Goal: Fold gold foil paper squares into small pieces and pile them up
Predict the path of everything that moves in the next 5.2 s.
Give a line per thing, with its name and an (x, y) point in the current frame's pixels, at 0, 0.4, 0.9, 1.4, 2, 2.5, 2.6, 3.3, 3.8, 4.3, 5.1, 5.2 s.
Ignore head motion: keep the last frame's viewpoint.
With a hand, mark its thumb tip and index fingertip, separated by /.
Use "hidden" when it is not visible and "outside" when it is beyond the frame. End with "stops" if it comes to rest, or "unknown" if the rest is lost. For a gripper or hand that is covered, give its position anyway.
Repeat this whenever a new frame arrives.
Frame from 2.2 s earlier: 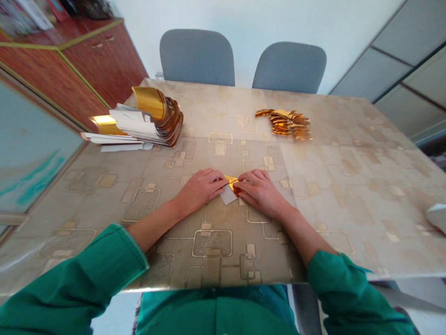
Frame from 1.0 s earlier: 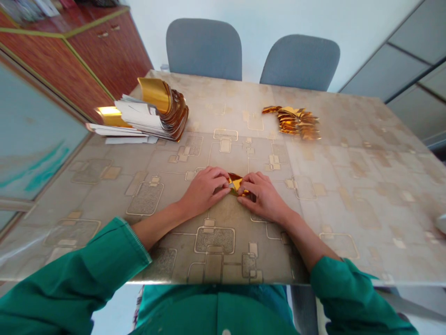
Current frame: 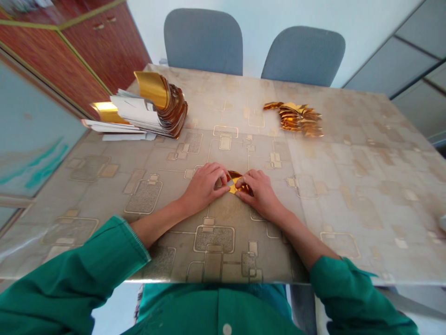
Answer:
left hand: (229, 187)/(224, 186) (229, 187)/(228, 186) (229, 194)/(234, 192) (231, 194)/(235, 192) (229, 188)/(229, 189) (229, 190)/(234, 190) (228, 191)/(235, 190) (230, 190)/(232, 190) (229, 194)/(235, 191) (231, 192)/(234, 189) stops
right hand: (237, 191)/(238, 189) (239, 192)/(235, 191) (240, 192)/(238, 192) (246, 191)/(240, 191) (246, 193)/(239, 190) (243, 192)/(237, 191) (242, 193)/(237, 193) (243, 193)/(241, 193) (242, 194)/(241, 195) (242, 193)/(238, 196) (236, 188)/(239, 192) (236, 188)/(239, 192)

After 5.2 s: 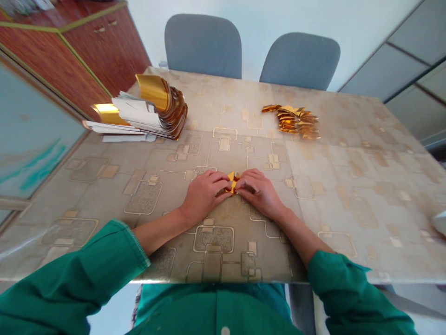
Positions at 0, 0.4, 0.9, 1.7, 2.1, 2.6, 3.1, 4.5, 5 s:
left hand: (233, 193)/(232, 188) (232, 193)/(231, 190) (231, 193)/(232, 188) (230, 194)/(233, 195) (228, 195)/(232, 195) (226, 198)/(234, 195) (226, 204)/(236, 195) (228, 202)/(236, 196) (228, 195)/(230, 194)
right hand: (235, 188)/(238, 192) (236, 187)/(236, 189) (235, 186)/(236, 188) (241, 188)/(241, 190) (245, 194)/(237, 191) (250, 194)/(239, 191) (251, 195)/(238, 193) (240, 188)/(238, 183) (240, 194)/(236, 191)

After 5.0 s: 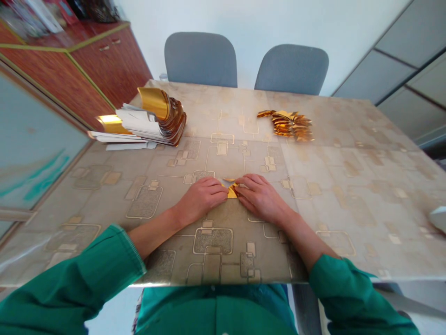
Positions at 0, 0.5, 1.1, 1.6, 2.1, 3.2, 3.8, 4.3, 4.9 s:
left hand: (226, 197)/(229, 197) (222, 201)/(224, 199) (222, 198)/(224, 196) (221, 192)/(220, 194) (225, 195)/(223, 193) (219, 187)/(221, 185) (223, 191)/(232, 185) stops
right hand: (238, 196)/(234, 194) (232, 195)/(236, 193) (233, 195)/(236, 195) (238, 192)/(233, 192) (237, 191)/(237, 193) (238, 185)/(240, 188) (239, 185)/(234, 184) (239, 185)/(235, 183) (239, 187)/(236, 186)

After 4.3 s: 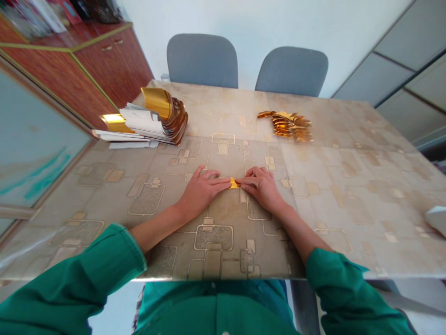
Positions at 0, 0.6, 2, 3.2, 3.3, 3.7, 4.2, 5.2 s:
left hand: (222, 188)/(232, 185) (223, 187)/(233, 182) (221, 184)/(224, 179) (216, 195)/(230, 191) (218, 195)/(231, 191) (215, 195)/(226, 191) (218, 195)/(227, 192) (223, 192)/(233, 191)
right hand: (240, 185)/(235, 182) (239, 186)/(237, 185) (242, 184)/(245, 190) (240, 185)/(243, 190) (240, 186)/(244, 190) (243, 186)/(245, 190) (240, 185)/(232, 181) (235, 184)/(236, 186)

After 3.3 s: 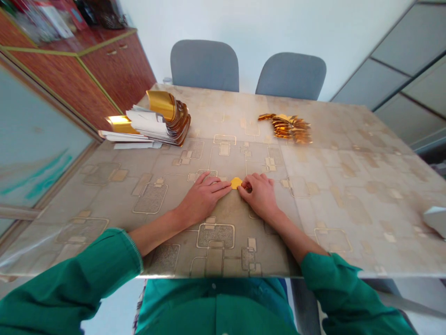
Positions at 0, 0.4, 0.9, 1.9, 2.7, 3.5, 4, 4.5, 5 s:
left hand: (219, 194)/(232, 191) (217, 194)/(227, 191) (219, 194)/(228, 191) (224, 192)/(233, 190) (228, 191)/(231, 187) (231, 182)/(231, 185) (227, 182)/(228, 183) (226, 180)/(228, 183) (226, 181)/(224, 173)
right hand: (241, 186)/(244, 190) (244, 186)/(246, 190) (241, 185)/(232, 181) (236, 184)/(237, 186) (246, 184)/(241, 182) (242, 186)/(235, 186) (243, 183)/(240, 184) (238, 185)/(232, 186) (237, 187)/(231, 181)

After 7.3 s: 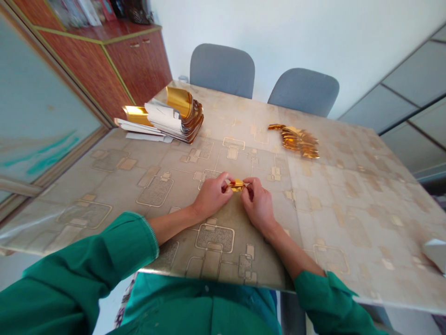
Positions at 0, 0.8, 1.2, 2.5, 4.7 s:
small folded gold foil paper: (237, 186) (237, 187) (237, 187) (299, 155) hidden
left hand: (228, 189)/(234, 184) (227, 189)/(233, 184) (226, 188)/(232, 186) (230, 187)/(235, 189) (161, 107)/(164, 111)
right hand: (245, 190)/(242, 185) (245, 189)/(242, 189) (245, 190)/(241, 189) (298, 155)/(298, 154) (263, 183)/(257, 182)

